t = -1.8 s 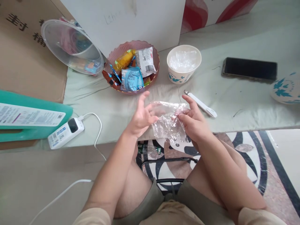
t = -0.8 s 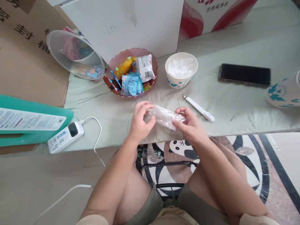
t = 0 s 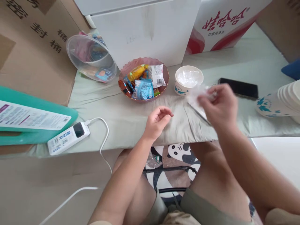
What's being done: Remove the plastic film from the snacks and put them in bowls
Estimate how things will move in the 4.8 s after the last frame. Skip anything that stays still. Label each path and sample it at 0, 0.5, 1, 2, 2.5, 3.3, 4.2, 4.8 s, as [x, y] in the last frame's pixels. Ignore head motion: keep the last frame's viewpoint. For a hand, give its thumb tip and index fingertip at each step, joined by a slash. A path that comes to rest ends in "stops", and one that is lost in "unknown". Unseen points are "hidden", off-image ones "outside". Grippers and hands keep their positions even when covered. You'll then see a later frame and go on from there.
white paper bowl with blue leaf print: [188, 80] [188, 80] [185, 81] [234, 57] [256, 35] stops
red and blue snack packet: [101, 74] [101, 74] [101, 74] [101, 74] [101, 74] [101, 74] [93, 91] [167, 115]
left hand: [172, 116]/[169, 113] [157, 109]/[157, 109] [140, 105]/[137, 98] [142, 107]/[137, 104] [145, 104]/[141, 101] [102, 110]/[99, 111] [93, 112]/[91, 115] [169, 126]/[166, 115]

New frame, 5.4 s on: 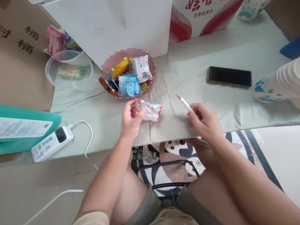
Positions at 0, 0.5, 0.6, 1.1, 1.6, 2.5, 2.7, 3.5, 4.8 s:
red and blue snack packet: [148, 110] [152, 110] [148, 108] [157, 119] [159, 121] [148, 119] [152, 121] [156, 125] [156, 126]
clear plastic film: [149, 111] [153, 110] [149, 109] [157, 119] [158, 121] [147, 119] [151, 121] [157, 126] [143, 128]
white pen knife: [187, 106] [163, 116] [162, 117] [186, 105] [185, 108] stops
left hand: [145, 110]/[138, 102] [153, 116]/[147, 100] [148, 113]/[140, 98] [153, 120]/[144, 114] [156, 117]/[153, 118] [115, 111]/[112, 114] [110, 117]/[108, 115] [143, 141]/[142, 146] [131, 114]/[134, 117]
right hand: [188, 113]/[186, 110] [165, 120]/[161, 121] [166, 121]/[164, 127] [189, 107]/[187, 105] [170, 121]/[163, 113] [179, 114]/[172, 116] [190, 110]/[182, 112] [174, 138]/[169, 140] [161, 131]/[152, 114]

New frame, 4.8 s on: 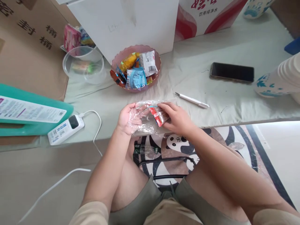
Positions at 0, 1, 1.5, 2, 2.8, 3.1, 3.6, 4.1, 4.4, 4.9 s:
red and blue snack packet: [159, 115] [159, 60] [144, 81] [146, 77] stops
clear plastic film: [147, 117] [155, 114] [155, 114] [153, 125] [161, 117] [150, 108] [155, 108] [160, 112] [156, 119] [158, 114]
left hand: [138, 104]/[140, 107] [136, 101]/[133, 104] [136, 101]/[135, 104] [143, 109]/[140, 113] [139, 101]/[137, 102] [123, 94]/[123, 95] [128, 100]/[126, 98] [130, 98]/[130, 103] [136, 114]/[137, 101] [145, 103]/[151, 98]
right hand: [164, 121]/[156, 105] [159, 68]/[155, 55] [150, 76]/[141, 76] [169, 111]/[169, 110] [186, 93]/[192, 85] [173, 102]/[175, 100] [185, 94]/[186, 95] [199, 98]/[196, 108] [187, 101]/[186, 99] [162, 111]/[164, 116]

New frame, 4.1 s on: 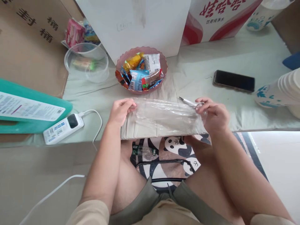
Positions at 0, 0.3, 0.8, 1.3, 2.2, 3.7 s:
clear plastic film: [165, 116] [161, 122] [163, 118] [168, 108] [168, 116] [174, 113]
left hand: [135, 100]/[134, 105] [141, 117]/[142, 104] [152, 107]/[156, 101] [162, 110]/[159, 108] [162, 114]/[156, 100] [173, 113]/[165, 109]
right hand: [205, 104]/[201, 114] [193, 107]/[192, 104] [167, 115]/[169, 120] [171, 116]/[169, 113] [174, 114]/[179, 98] [249, 93]/[230, 93]

